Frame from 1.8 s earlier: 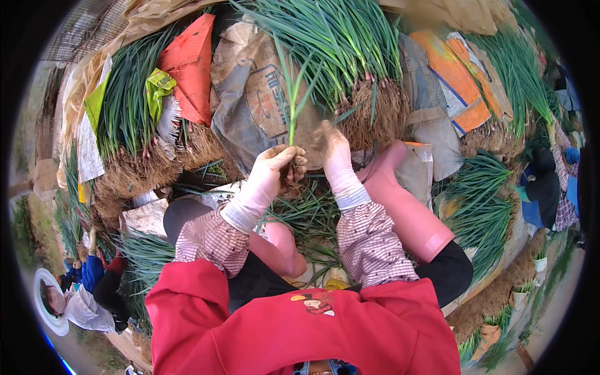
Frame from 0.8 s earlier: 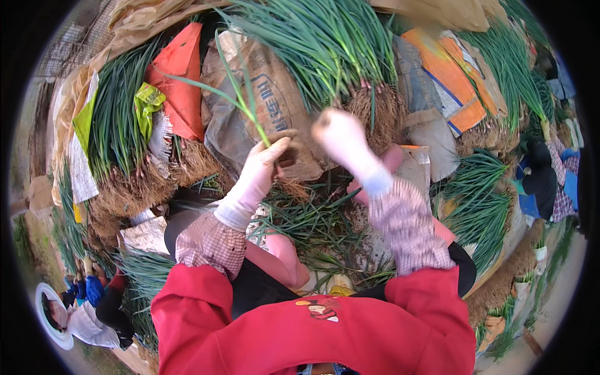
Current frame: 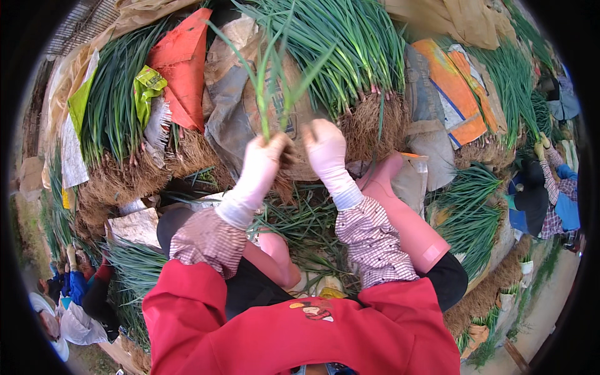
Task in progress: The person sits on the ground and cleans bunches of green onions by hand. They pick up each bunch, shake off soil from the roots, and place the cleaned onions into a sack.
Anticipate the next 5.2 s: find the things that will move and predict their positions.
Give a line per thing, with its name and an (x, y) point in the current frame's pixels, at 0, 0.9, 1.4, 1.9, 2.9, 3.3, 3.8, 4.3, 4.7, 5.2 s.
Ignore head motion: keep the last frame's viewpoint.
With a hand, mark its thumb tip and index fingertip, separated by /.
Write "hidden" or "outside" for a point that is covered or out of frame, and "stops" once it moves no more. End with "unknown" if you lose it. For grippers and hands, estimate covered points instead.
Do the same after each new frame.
bunch of green onions: (269, 112) (272, 118) (196, 104) (278, 125) (281, 122) (114, 129) (281, 125) (256, 115) (283, 120) (231, 113)
left hand: (283, 131)/(290, 139) (289, 145)/(290, 149) (201, 122)/(217, 122) (298, 145)/(304, 144) (297, 145)/(304, 148) (125, 142)/(151, 122) (303, 150)/(309, 153) (278, 138)/(285, 138) (304, 157)/(306, 158) (263, 134)/(271, 132)
right hand: (310, 129)/(316, 134) (330, 126)/(324, 125) (318, 187)/(321, 178) (301, 166)/(311, 163) (304, 154)/(312, 156) (352, 105)/(361, 105) (304, 153)/(311, 160) (326, 125)/(335, 131) (304, 139)/(307, 145) (334, 131)/(341, 126)

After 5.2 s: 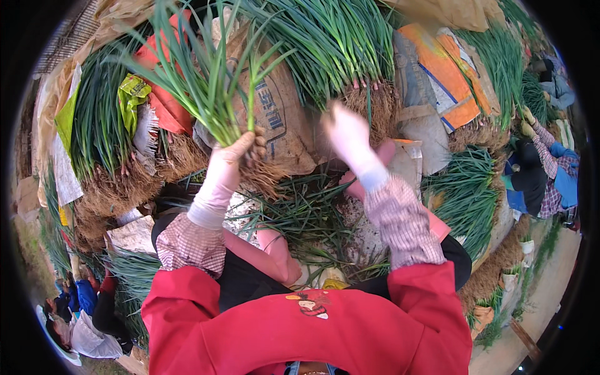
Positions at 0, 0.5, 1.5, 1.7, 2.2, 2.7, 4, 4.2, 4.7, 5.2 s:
bunch of green onions: (223, 112) (266, 117) (271, 120) (259, 121) (255, 122) (241, 112) (209, 105) (261, 104) (244, 117) (243, 120)
single green onion: hidden hidden hidden hidden hidden hidden (341, 57) (315, 112) (307, 131) (289, 115)
left hand: (256, 131)/(265, 129) (283, 141)/(290, 142) (285, 147)/(288, 149) (280, 149)/(281, 150) (270, 145)/(278, 144) (257, 139)/(263, 135) (253, 130)/(264, 127) (287, 134)/(295, 137) (270, 140)/(277, 143) (267, 152)/(271, 154)
right hand: (329, 123)/(336, 118) (288, 130)/(290, 133) (288, 128)/(292, 133) (311, 120)/(307, 126) (337, 113)/(346, 95) (337, 166)/(347, 159) (351, 93)/(357, 94) (306, 159)/(307, 149) (327, 126)/(318, 125) (284, 137)/(280, 144)

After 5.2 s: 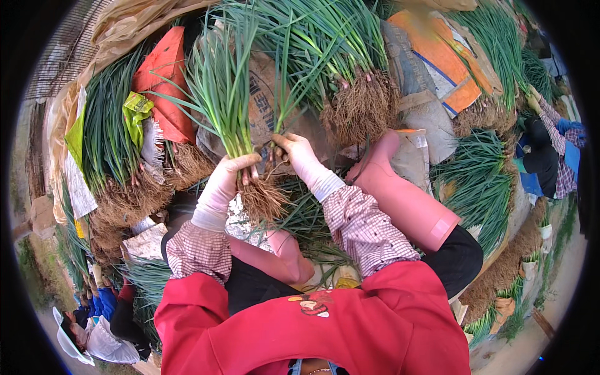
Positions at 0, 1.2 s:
right hand: (277, 139)/(275, 146) (309, 122)/(302, 123)

